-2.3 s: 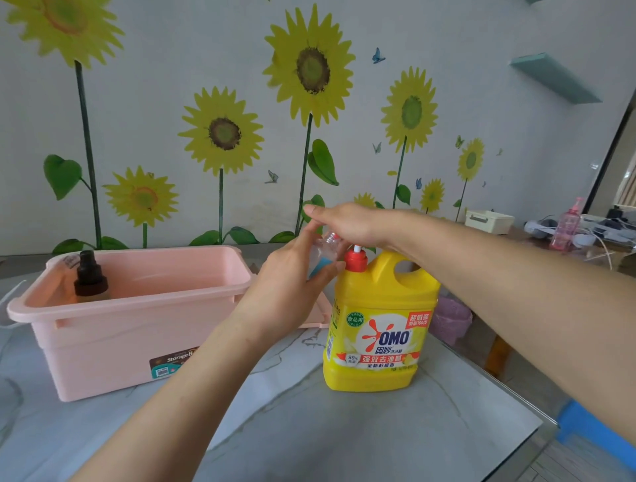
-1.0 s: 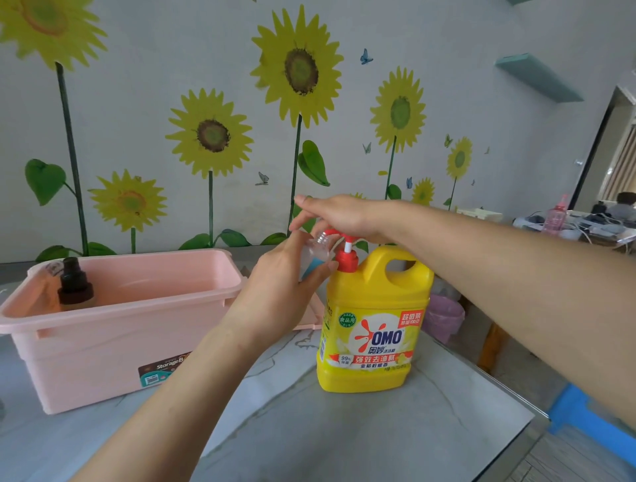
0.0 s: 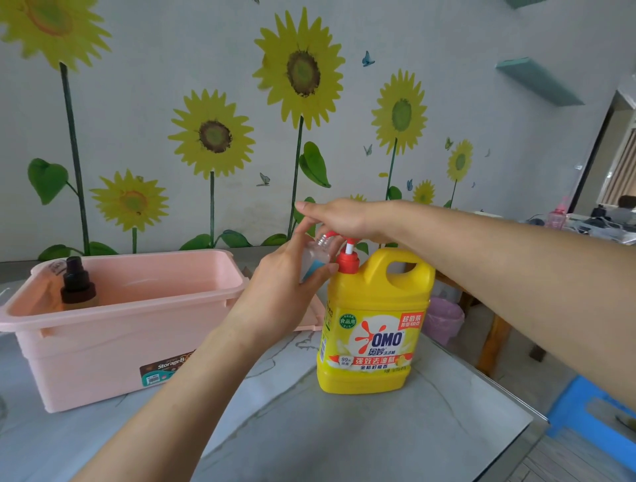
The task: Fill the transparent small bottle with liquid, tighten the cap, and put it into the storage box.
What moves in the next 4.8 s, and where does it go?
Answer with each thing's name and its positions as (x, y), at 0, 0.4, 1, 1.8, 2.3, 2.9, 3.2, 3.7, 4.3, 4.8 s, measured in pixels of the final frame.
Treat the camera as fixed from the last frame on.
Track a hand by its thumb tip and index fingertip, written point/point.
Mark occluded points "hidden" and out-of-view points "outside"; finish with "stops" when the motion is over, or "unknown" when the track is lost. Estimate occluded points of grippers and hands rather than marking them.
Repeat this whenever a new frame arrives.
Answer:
small transparent bottle: (313, 264) (315, 264) (316, 266) (316, 264) (312, 265) (314, 265) (314, 266) (314, 267) (314, 265) (299, 277)
left hand: (335, 261)/(315, 216) (336, 261)/(318, 230) (337, 262)/(319, 222) (335, 260)/(318, 223) (334, 260)/(317, 223) (335, 259)/(318, 230) (336, 262)/(318, 237) (334, 263)/(317, 233) (335, 262)/(318, 233) (318, 265)/(300, 254)
right hand: (294, 203)/(293, 238) (296, 198)/(289, 236) (295, 206)/(296, 243) (296, 197)/(292, 235) (297, 205)/(297, 239) (297, 198)/(293, 235) (295, 198)/(293, 236) (295, 208)/(295, 245) (294, 203)/(292, 242) (304, 174)/(298, 194)

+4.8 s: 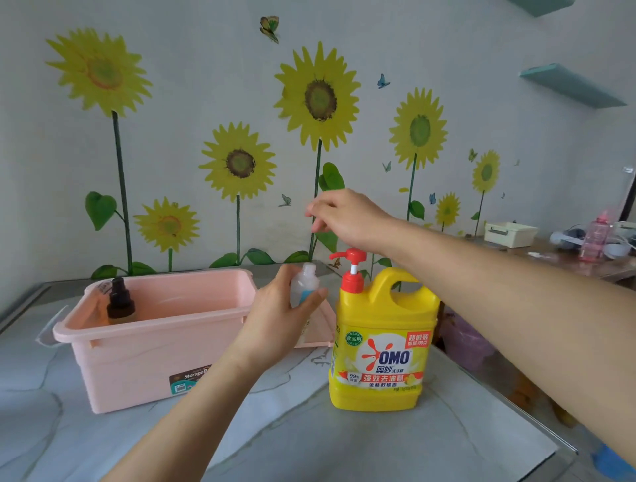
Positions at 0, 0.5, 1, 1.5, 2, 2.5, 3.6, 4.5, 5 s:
small transparent bottle: (306, 296) (113, 461) outside outside outside outside outside outside outside
white spray cap with tube: hidden outside outside (73, 383) (153, 364) (110, 421) (93, 443) (88, 447) (86, 451)
left hand: (323, 285)/(308, 274) (165, 378)/(146, 373) outside (86, 444)/(60, 435) (175, 419)/(160, 400) (173, 424)/(161, 405) (172, 424)/(162, 411) stops
right hand: (309, 201)/(305, 219) (230, 316)/(217, 317) outside (138, 350)/(138, 343) (186, 330)/(185, 324) (146, 379)/(142, 375) (118, 386)/(162, 382) (95, 388)/(158, 378) (96, 389)/(162, 384)

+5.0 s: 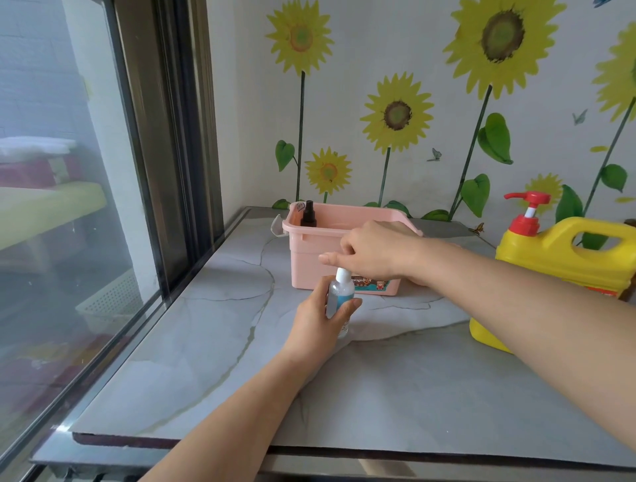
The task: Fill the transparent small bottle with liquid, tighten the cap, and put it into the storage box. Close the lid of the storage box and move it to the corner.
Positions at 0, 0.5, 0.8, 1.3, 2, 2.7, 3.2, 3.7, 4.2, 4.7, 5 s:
small transparent bottle: (341, 307) (341, 307) (343, 309) (358, 282) (369, 144) (325, 223) (334, 219) (345, 214) hidden hidden hidden
white spray cap with tube: (344, 271) (346, 266) (349, 267) (374, 230) (384, 105) (327, 205) (336, 203) (346, 201) hidden hidden hidden
pink box lid: (422, 278) (422, 278) (422, 278) (422, 278) (422, 278) (422, 278) (422, 278) (461, 249) (501, 122) (361, 191) (355, 209)
left hand: (359, 297)/(352, 287) (357, 297)/(351, 287) (355, 298)/(346, 290) (368, 268)/(365, 258) (319, 187)/(320, 194) (303, 215)/(311, 210) (345, 212)/(352, 208) (376, 225)/(385, 218) (362, 181)/(370, 174) (304, 188)/(299, 181) (303, 211)/(289, 191)
right hand: (322, 256)/(357, 266) (325, 268)/(348, 272) (328, 277)/(345, 274) (345, 238)/(358, 251) (368, 121)/(378, 139) (325, 213)/(330, 224) (438, 225)/(445, 212) (459, 284)/(446, 274) (478, 155)/(481, 158) (416, 187)/(416, 189) (410, 209)/(405, 186)

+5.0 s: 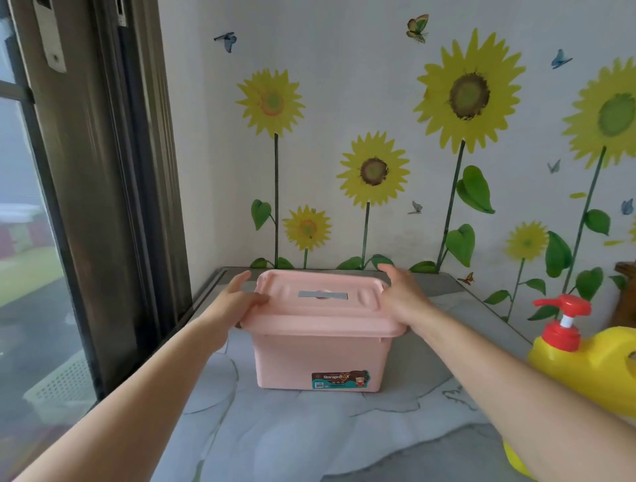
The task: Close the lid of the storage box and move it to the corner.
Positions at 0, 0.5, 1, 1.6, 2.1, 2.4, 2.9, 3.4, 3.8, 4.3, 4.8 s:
pink storage box: (321, 346) (321, 346) (321, 346) (321, 346) (321, 346) (321, 346) (321, 346) (322, 345) (305, 371) (255, 368) (225, 306)
pink box lid: (322, 301) (322, 300) (322, 303) (321, 300) (319, 301) (319, 301) (319, 301) (325, 302) (310, 311) (253, 314) (226, 268)
left hand: (266, 298)/(253, 272) (275, 296)/(261, 305) (260, 301)/(250, 311) (258, 300)/(256, 273) (330, 298)/(341, 290) (333, 299)/(341, 289) (333, 298)/(342, 289) (275, 293)/(275, 281) (238, 327)/(253, 333) (273, 349)/(274, 340) (237, 287)/(237, 284)
right hand: (387, 290)/(380, 262) (274, 287)/(275, 272) (270, 290)/(270, 277) (305, 276)/(307, 260) (369, 303)/(384, 328) (381, 302)/(387, 318) (391, 308)/(392, 315) (381, 307)/(389, 325) (365, 305)/(367, 311) (300, 314)/(286, 319) (279, 333)/(281, 318)

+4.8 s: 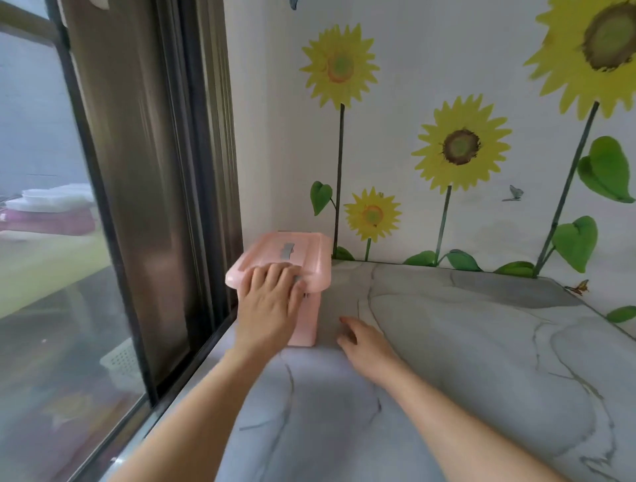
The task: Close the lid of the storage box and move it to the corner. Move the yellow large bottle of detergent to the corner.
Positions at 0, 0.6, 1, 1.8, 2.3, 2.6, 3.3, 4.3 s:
pink storage box: (282, 303) (287, 259) stops
pink box lid: (284, 257) (288, 228) stops
large yellow detergent bottle: outside outside outside outside outside outside (219, 424) (258, 265)
left hand: (297, 281)/(296, 277) (299, 241)/(291, 230) (339, 291)/(345, 290) outside outside/(629, 446) outside/(492, 424) (253, 471)/(198, 434) (278, 298)/(244, 297)
right hand: (341, 337)/(343, 319) (332, 312)/(338, 296) (353, 332)/(360, 319) outside outside outside/(606, 445) (374, 481)/(374, 416) (336, 321)/(345, 305)

